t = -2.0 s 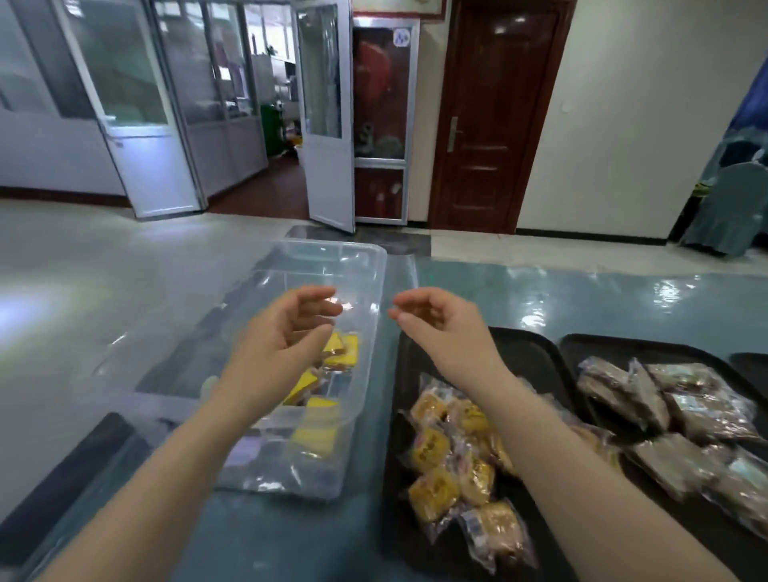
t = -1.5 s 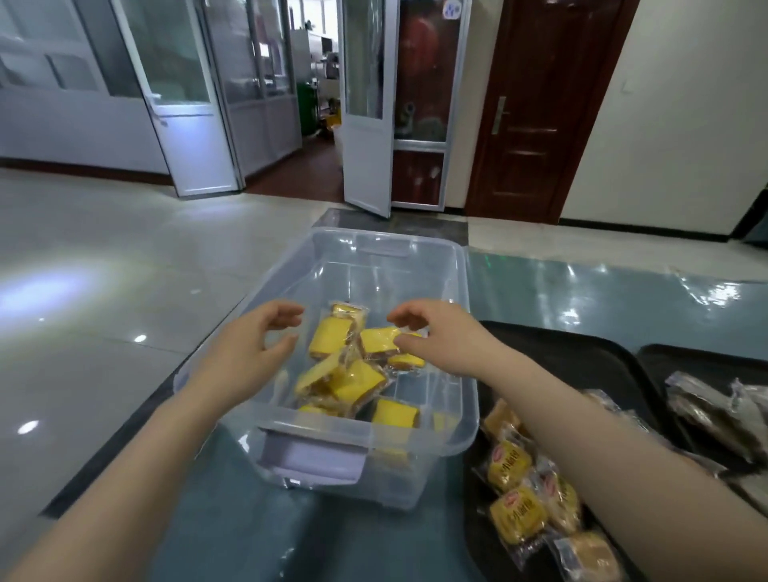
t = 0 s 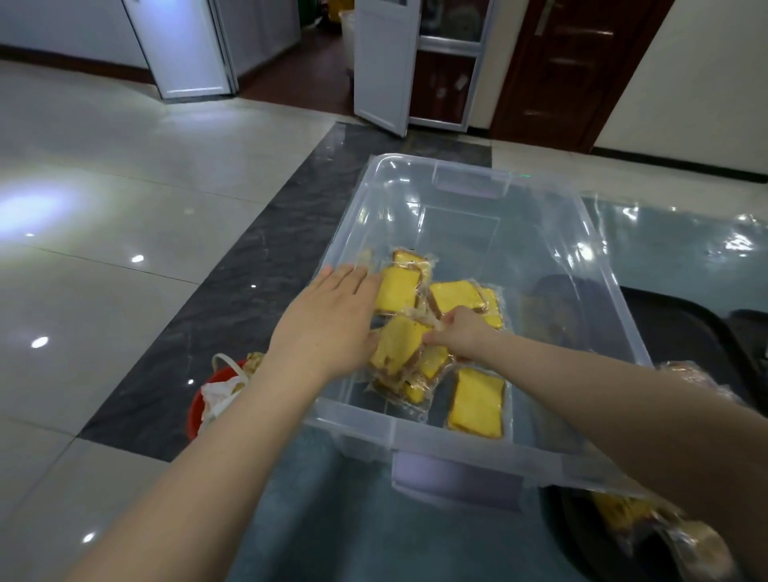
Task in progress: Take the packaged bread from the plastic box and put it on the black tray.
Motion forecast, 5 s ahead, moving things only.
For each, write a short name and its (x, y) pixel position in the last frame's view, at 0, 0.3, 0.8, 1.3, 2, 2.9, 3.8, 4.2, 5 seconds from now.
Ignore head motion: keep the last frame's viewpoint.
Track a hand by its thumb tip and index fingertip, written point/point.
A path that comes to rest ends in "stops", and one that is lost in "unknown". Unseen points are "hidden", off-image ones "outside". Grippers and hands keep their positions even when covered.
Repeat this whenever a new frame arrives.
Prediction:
bunch of wrapped yellow toast slices: (408, 358) (406, 356) (396, 361) (464, 401) (459, 405) (470, 294) (479, 314) (473, 310) (560, 212)
small bunch of wrapped yellow toast slices: (400, 288) (400, 288) (400, 288) (400, 288) (400, 288) (400, 288) (409, 291) (409, 283) (489, 189)
left hand: (393, 324)/(384, 262) (384, 322)/(384, 261) (378, 321)/(383, 268) (378, 323)/(381, 275) (376, 322)/(380, 277) (413, 284)/(422, 243) (423, 336)/(444, 285) (420, 300)/(434, 289) (472, 202)/(494, 196)
right hand: (421, 336)/(444, 327) (394, 319)/(436, 323) (386, 342)/(419, 335) (460, 393)/(467, 370) (468, 429)/(424, 376) (503, 285)/(478, 256) (498, 280)/(473, 270) (501, 285)/(472, 273) (597, 259)/(614, 215)

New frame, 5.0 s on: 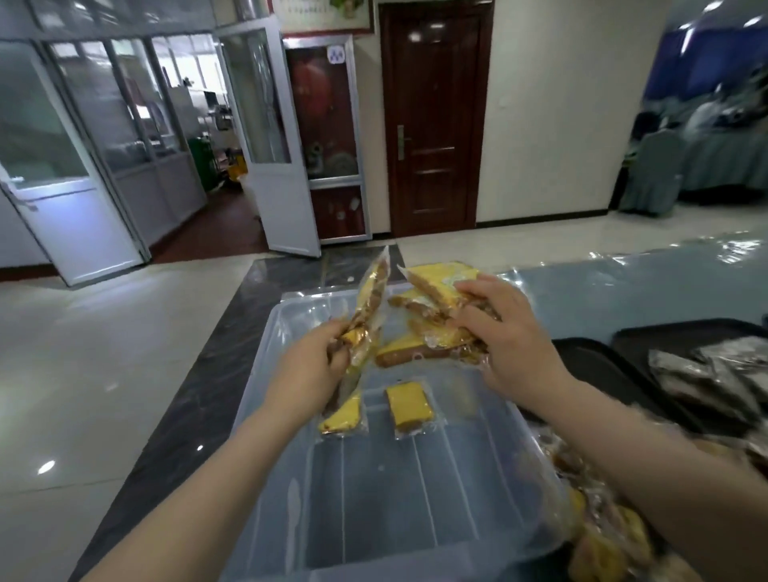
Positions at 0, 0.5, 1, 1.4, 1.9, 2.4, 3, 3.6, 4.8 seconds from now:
bunch of wrapped yellow toast slices: (434, 314) (694, 330) outside outside outside outside outside stops
small bunch of wrapped yellow toast slices: (362, 324) (597, 318) outside outside outside outside outside stops
left hand: (347, 344)/(363, 333) (599, 321)/(605, 298) outside outside outside outside outside outside (346, 380)/(357, 356)
right hand: (458, 359)/(451, 325) outside outside outside outside outside outside outside (430, 380)/(424, 359)

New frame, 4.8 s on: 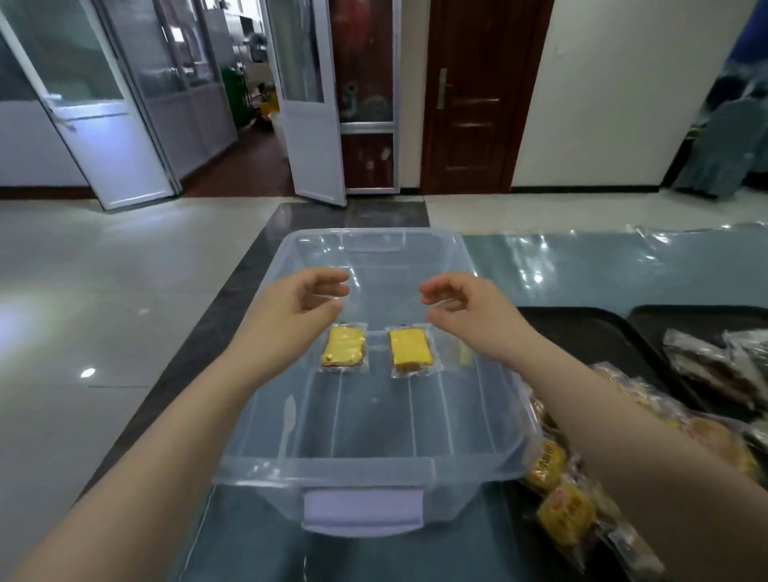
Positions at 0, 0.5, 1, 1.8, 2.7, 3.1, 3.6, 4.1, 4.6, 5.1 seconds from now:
wrapped yellow toast slice: (344, 347) (344, 347) (347, 344) (333, 280) (558, 312) outside outside outside outside outside
wrapped yellow toast slice: (410, 348) (410, 348) (405, 345) (383, 303) (661, 314) outside outside outside outside outside
left hand: (340, 298)/(352, 275) (360, 331)/(355, 293) (359, 376)/(352, 332) (338, 277)/(322, 288) (563, 282)/(610, 289) outside outside outside outside outside
right hand: (424, 312)/(420, 290) (379, 308)/(374, 295) (407, 372)/(389, 327) (388, 297)/(390, 284) (736, 302)/(733, 261) outside outside outside outside outside

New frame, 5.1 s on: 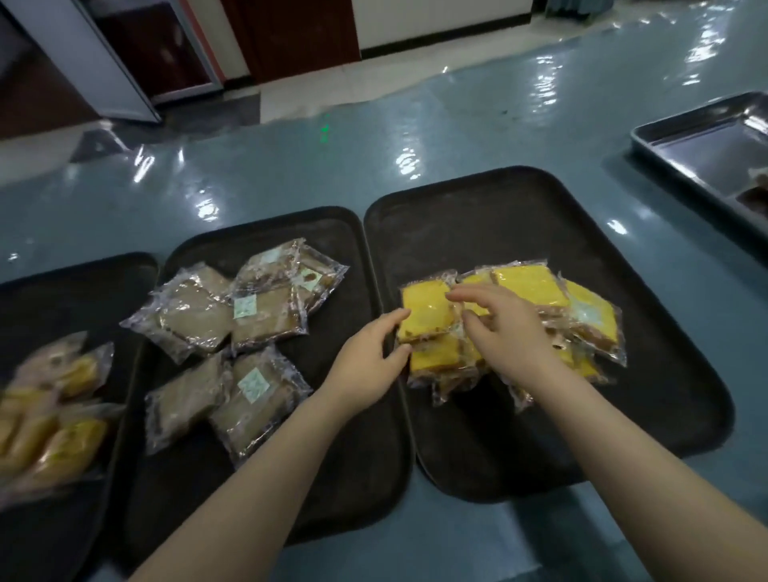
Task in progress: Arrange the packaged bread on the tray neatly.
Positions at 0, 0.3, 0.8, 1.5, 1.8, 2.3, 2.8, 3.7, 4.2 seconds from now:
small bun in yellow-label wrapper: outside outside outside outside outside outside outside outside (15, 321)
left hand: (408, 342)/(408, 303) (270, 360)/(266, 323) outside outside outside outside outside outside outside
right hand: (465, 312)/(444, 293) (348, 321)/(323, 309) (101, 395)/(58, 397) outside outside outside outside (9, 305)/(12, 301) (34, 320)/(19, 313)

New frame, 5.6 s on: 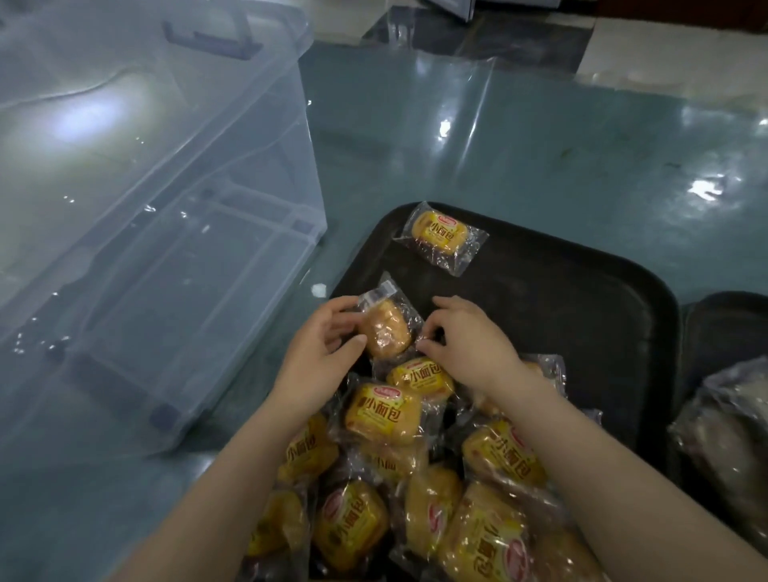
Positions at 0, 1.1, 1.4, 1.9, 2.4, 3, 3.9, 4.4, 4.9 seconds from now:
small bun in yellow-label wrapper: (386, 326) (411, 325) (425, 304) (406, 276) (405, 278) (402, 280) (409, 282) stops
small bun in yellow-label wrapper: (383, 412) (383, 412) (383, 412) (383, 412) (383, 412) (383, 412) (383, 419) (397, 404) (394, 343)
small bun in yellow-label wrapper: (421, 378) (421, 378) (421, 378) (421, 378) (421, 378) (421, 378) (430, 394) (463, 383) (522, 330)
left hand: (364, 338)/(360, 298) (342, 342)/(339, 309) (337, 366)/(325, 320) (335, 368)/(326, 320) (336, 368)/(327, 320) (336, 370)/(328, 322) (340, 419)/(346, 370) (391, 400)/(393, 345) (380, 338)/(377, 300)
right hand: (416, 342)/(420, 332) (437, 321)/(441, 291) (458, 322)/(448, 277) (397, 324)/(403, 279) (413, 264)/(422, 219) (402, 268)/(410, 231) (444, 399)/(431, 361) (487, 375)/(482, 343) (544, 330)/(543, 300)

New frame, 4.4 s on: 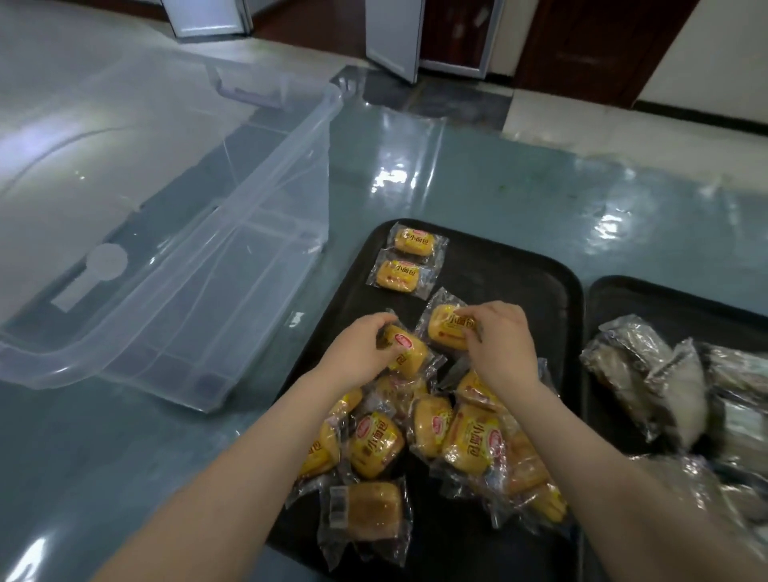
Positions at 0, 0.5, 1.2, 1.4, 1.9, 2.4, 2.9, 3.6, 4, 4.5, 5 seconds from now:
small bun in yellow-label wrapper: (404, 350) (393, 317) (393, 319) (393, 319) (393, 317) (391, 309) stops
small bun in yellow-label wrapper: (452, 325) (485, 296) (471, 284) (474, 285) (477, 264) stops
small bun in yellow-label wrapper: (486, 334) (486, 334) (486, 334) (486, 334) (486, 334) (486, 334) (486, 334) (524, 327) (534, 339) (548, 291) (544, 281)
left hand: (401, 347)/(398, 311) (384, 312)/(380, 285) (412, 326)/(381, 284) (413, 327)/(382, 283) (414, 328)/(376, 280) (415, 320)/(372, 266) (406, 315)/(382, 269) (420, 334)/(408, 289) (443, 344)/(456, 325) (473, 351)/(456, 327) (475, 361)/(468, 349)
right hand: (466, 325)/(460, 305) (499, 298)/(497, 278) (456, 313)/(455, 279) (460, 313)/(450, 303) (459, 299)/(472, 260) (456, 281)/(469, 246) (468, 299)/(465, 273) (511, 347)/(519, 319) (539, 374)/(512, 336) (526, 316)/(524, 292) (518, 361)/(509, 339)

